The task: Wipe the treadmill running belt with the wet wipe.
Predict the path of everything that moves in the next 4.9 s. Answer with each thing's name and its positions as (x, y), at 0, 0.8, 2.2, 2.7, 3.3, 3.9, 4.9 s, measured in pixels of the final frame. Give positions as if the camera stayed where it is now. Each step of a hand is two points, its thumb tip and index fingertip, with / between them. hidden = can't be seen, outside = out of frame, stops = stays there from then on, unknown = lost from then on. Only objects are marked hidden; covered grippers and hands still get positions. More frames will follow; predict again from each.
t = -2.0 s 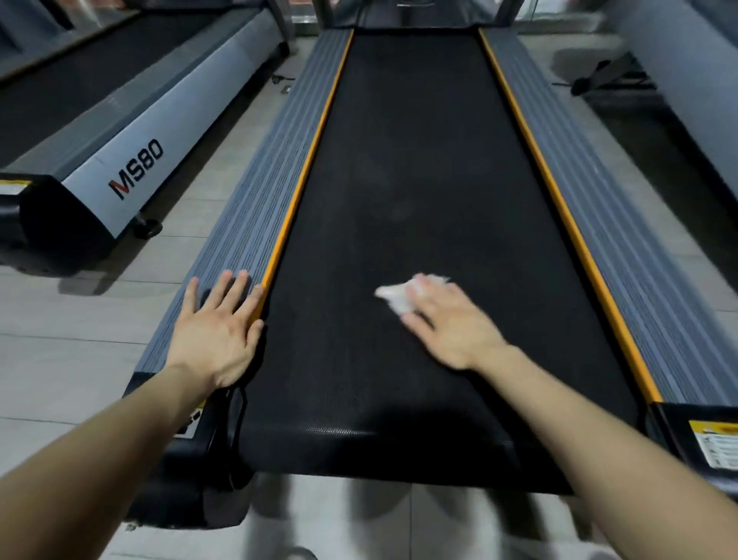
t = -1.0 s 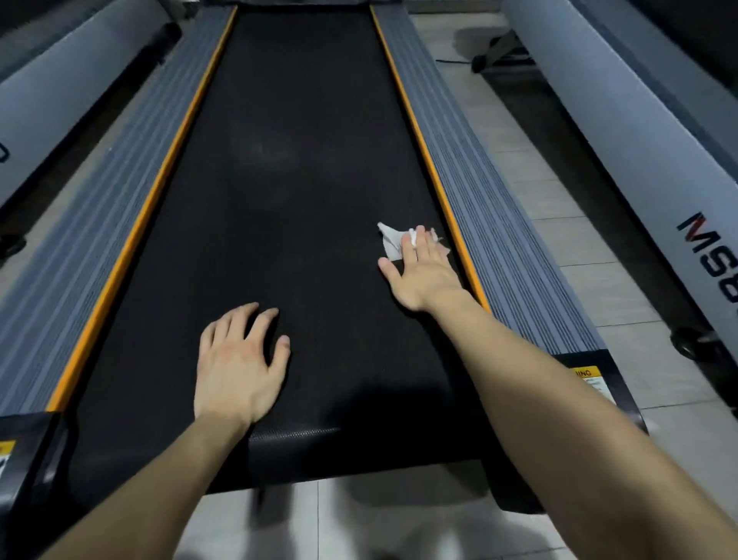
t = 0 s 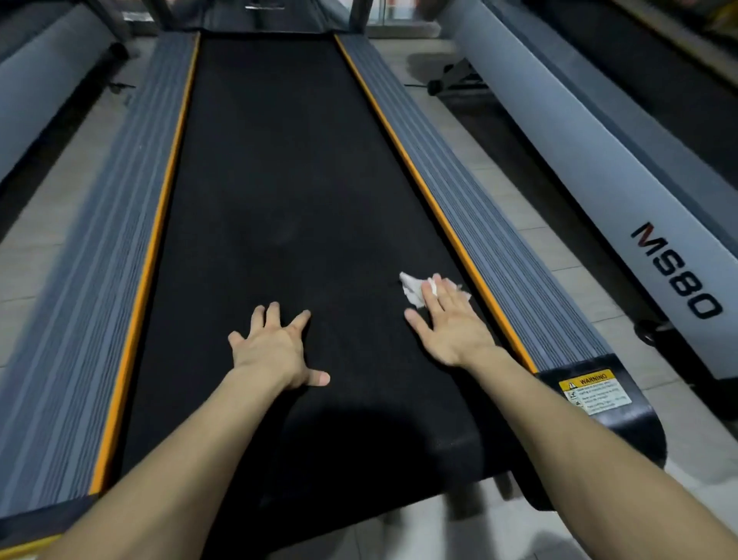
white wet wipe: (424, 291) (390, 308) (382, 254) (382, 246) (388, 234) (386, 220) (360, 164)
left hand: (334, 378)/(305, 304) (402, 384)/(327, 301) (442, 381)/(339, 312) (439, 321)/(408, 330) (463, 291)/(440, 313) (461, 296)/(441, 315) (444, 231)/(427, 253)
right hand: (410, 309)/(431, 280) (401, 327)/(390, 291) (404, 267)/(378, 251) (411, 252)/(374, 244) (421, 239)/(377, 244) (407, 207)/(367, 220) (381, 158)/(344, 176)

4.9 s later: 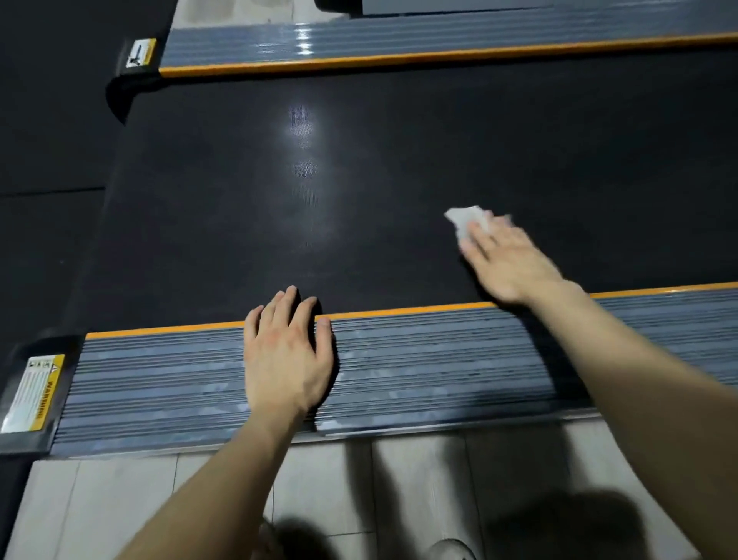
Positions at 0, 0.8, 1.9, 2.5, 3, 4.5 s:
white wet wipe: (470, 223) (466, 170) (504, 203) (430, 281) (466, 278) (489, 234)
left hand: (318, 316)/(310, 303) (318, 316)/(309, 303) (316, 316)/(308, 305) (316, 317)/(310, 307) (333, 311)/(322, 303) (460, 282)/(441, 259)
right hand: (460, 235)/(472, 220) (436, 188)/(457, 168) (467, 216)/(491, 198) (439, 307)/(431, 275) (476, 300)/(458, 273) (498, 267)/(480, 229)

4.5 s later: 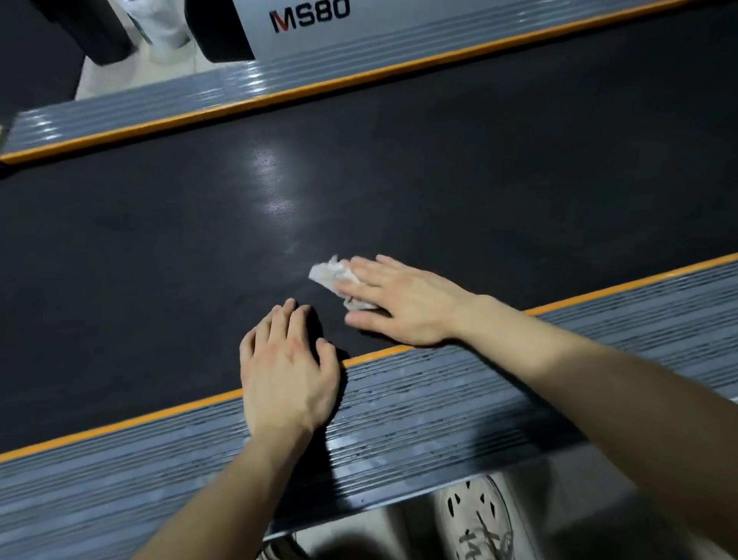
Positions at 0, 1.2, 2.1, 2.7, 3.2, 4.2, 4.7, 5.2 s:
white wet wipe: (340, 278) (476, 210) (519, 255) (577, 219) (425, 208) (307, 202) (237, 190) (283, 194)
left hand: (317, 338)/(304, 311) (316, 340)/(304, 313) (319, 340)/(304, 314) (318, 342)/(305, 314) (258, 302)/(250, 286) (200, 304)/(201, 276) (153, 354)/(87, 300) (152, 354)/(88, 300)
right hand: (350, 316)/(337, 272) (475, 249)/(475, 232) (531, 275)/(524, 264) (571, 259)/(588, 229) (433, 243)/(433, 223) (324, 227)/(316, 223) (256, 215)/(253, 206) (298, 221)/(294, 216)

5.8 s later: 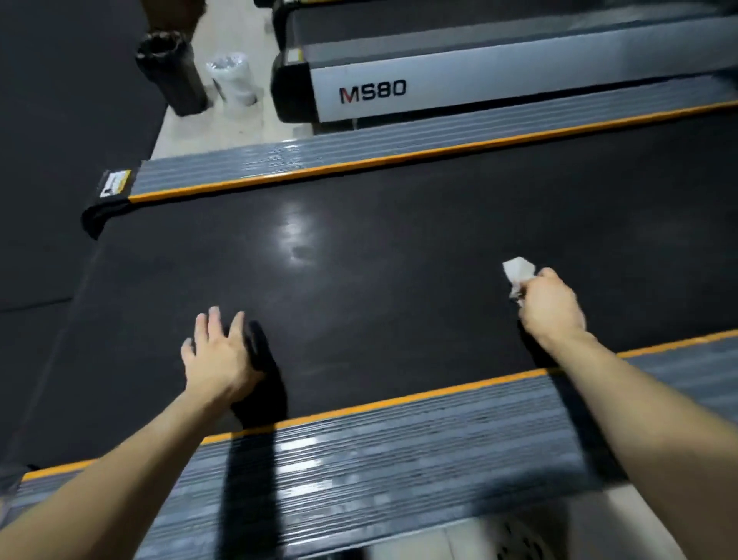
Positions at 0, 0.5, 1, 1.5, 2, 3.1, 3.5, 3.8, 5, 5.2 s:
white wet wipe: (519, 276) (610, 274) (544, 324) (568, 313) (623, 323) (704, 260) (615, 260) (569, 263) (570, 227) (647, 212)
left hand: (281, 369)/(235, 310) (551, 357)/(496, 284) (573, 366)/(504, 294) (585, 342)/(499, 294) (639, 347)/(554, 280) (643, 351)/(557, 278) (642, 351)/(555, 277) (646, 350)/(552, 278) (595, 345)/(510, 285) (597, 345)/(510, 285)
right hand: (528, 306)/(528, 301) (615, 300)/(606, 293) (564, 343)/(547, 338) (594, 329)/(579, 327) (653, 336)/(636, 336) (731, 275)/(714, 272) (645, 276)/(630, 276) (590, 286)/(572, 277) (589, 249)/(590, 240) (653, 239)/(660, 228)

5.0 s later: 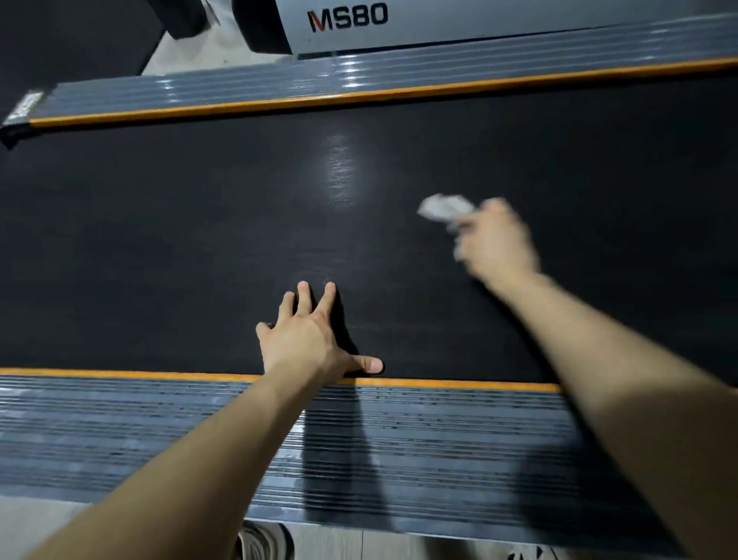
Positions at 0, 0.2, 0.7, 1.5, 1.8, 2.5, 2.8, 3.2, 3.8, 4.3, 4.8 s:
white wet wipe: (450, 212) (546, 204) (631, 211) (606, 223) (698, 215) outside outside (658, 317) (513, 331) (581, 338) outside
left hand: (390, 361)/(331, 273) (392, 361)/(332, 273) (393, 362)/(333, 274) (572, 375)/(531, 258) (573, 375)/(530, 259) (577, 374)/(536, 257) (579, 374)/(537, 256) (596, 382)/(544, 258) (497, 361)/(501, 274) (527, 339)/(478, 283) (656, 369)/(608, 274)
right hand: (464, 243)/(475, 232) (545, 242)/(560, 228) (628, 246)/(644, 237) (605, 262)/(615, 241) (727, 247)/(724, 239) outside/(734, 281) outside (686, 353)/(668, 344) (541, 352)/(524, 351) (611, 357)/(591, 361) outside

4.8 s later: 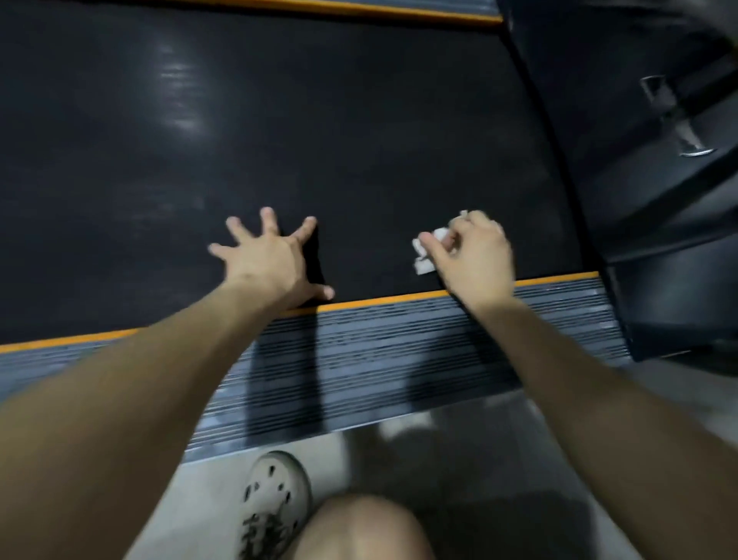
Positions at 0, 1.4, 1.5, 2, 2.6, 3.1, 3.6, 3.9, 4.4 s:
white wet wipe: (432, 248) (365, 233) (430, 189) (507, 188) (451, 183) (550, 234) (568, 214) (469, 238) (449, 223)
left hand: (339, 293)/(312, 212) (345, 292)/(319, 207) (346, 291)/(319, 208) (400, 228)/(391, 187) (398, 234)/(390, 192) (398, 234)/(390, 192) (398, 231)/(388, 189) (399, 232)/(389, 191) (384, 239)/(383, 192)
right hand: (426, 236)/(447, 252) (373, 241)/(356, 235) (436, 193)/(424, 181) (513, 209)/(495, 189) (439, 206)/(441, 200) (522, 245)/(532, 230) (528, 222)/(571, 212) (452, 270)/(459, 250) (437, 258)/(438, 236)

